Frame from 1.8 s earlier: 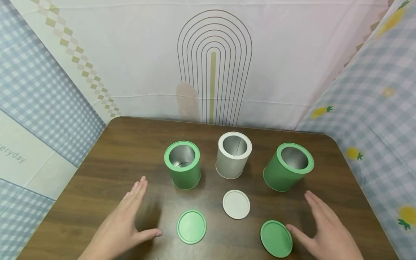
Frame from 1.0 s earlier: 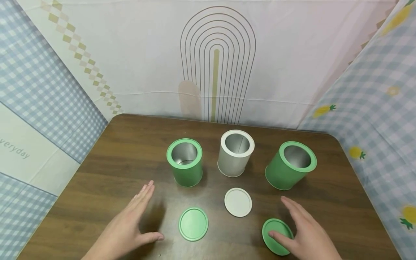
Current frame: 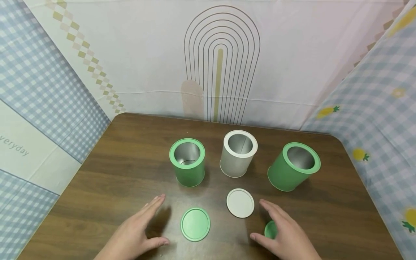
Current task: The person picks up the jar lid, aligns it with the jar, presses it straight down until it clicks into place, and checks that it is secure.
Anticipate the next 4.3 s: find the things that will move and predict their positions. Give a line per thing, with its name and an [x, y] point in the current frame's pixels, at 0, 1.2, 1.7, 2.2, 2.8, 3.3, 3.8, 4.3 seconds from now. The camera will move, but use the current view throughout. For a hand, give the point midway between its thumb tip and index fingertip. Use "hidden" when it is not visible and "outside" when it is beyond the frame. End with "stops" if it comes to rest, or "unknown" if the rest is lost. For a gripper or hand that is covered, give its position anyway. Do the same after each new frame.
left hand: [169, 218] [189, 224] [190, 224] [189, 223] [188, 225] [187, 223] [188, 222] [192, 222]
right hand: [256, 217] [236, 226] [229, 230] [224, 230] [218, 234] [212, 234] [211, 235] [209, 235]

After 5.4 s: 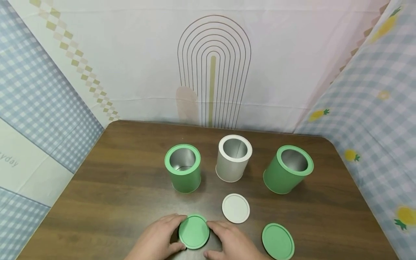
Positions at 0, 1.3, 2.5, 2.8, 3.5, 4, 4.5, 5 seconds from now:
round green tin lid: [194, 232] [195, 232] [192, 219] [189, 215] [184, 210] [183, 208] [184, 207] [183, 204]
left hand: [189, 231] [189, 233] [186, 222] [182, 218] [178, 214] [176, 212] [177, 210] [176, 208]
right hand: [207, 236] [205, 232] [204, 219] [202, 214] [197, 211] [195, 209] stops

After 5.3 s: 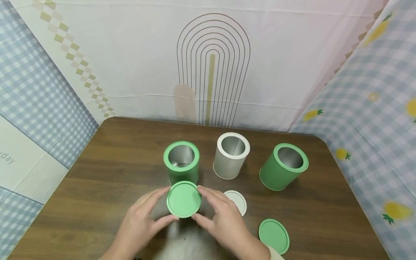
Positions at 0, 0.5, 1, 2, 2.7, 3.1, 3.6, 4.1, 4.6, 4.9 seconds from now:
round green tin lid: [184, 199] [184, 195] [185, 191] [185, 180] [183, 174] [182, 170] [181, 166] [182, 163] [182, 159] [182, 157]
left hand: [176, 202] [176, 198] [177, 195] [177, 184] [176, 179] [175, 175] [174, 170] [175, 166] [175, 162] [175, 159]
right hand: [196, 202] [196, 199] [197, 195] [197, 185] [194, 177] [193, 175] [191, 171] [192, 167] [191, 162] [191, 160]

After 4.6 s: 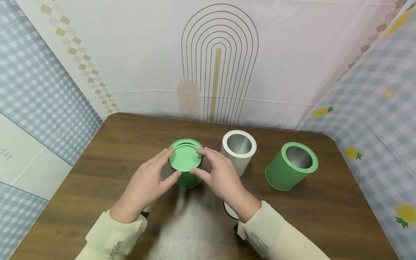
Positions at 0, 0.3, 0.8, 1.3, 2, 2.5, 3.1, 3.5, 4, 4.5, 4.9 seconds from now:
right hand: [195, 161] [195, 159] [196, 155] [196, 153] [195, 154] [195, 153] [195, 153] [195, 153] [195, 154] [198, 156] [201, 161]

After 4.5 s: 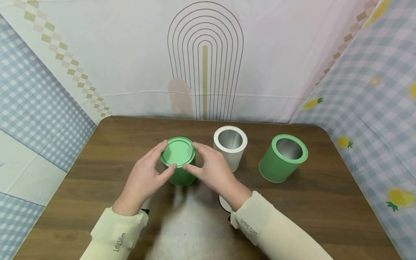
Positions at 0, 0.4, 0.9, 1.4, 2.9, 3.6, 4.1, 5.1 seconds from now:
left hand: [173, 154] [176, 157] [180, 160] [188, 165] [208, 183] [214, 186] [219, 190] [225, 195]
right hand: [189, 155] [192, 159] [200, 164] [203, 167] [222, 180] [230, 185] [234, 189] [238, 195]

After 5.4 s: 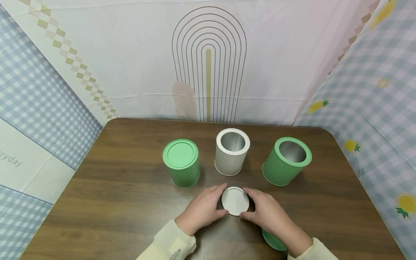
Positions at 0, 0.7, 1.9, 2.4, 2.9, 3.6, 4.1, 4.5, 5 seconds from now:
round white tin lid: [235, 201] [234, 200] [236, 198] [235, 193] [235, 191] [236, 188] [235, 184] [235, 184] [234, 179]
left hand: [228, 196] [227, 198] [229, 197] [226, 191] [226, 189] [226, 185] [225, 184] [225, 182] [224, 179]
right hand: [243, 201] [245, 203] [246, 199] [245, 195] [245, 193] [245, 191] [244, 187] [244, 186] [246, 182]

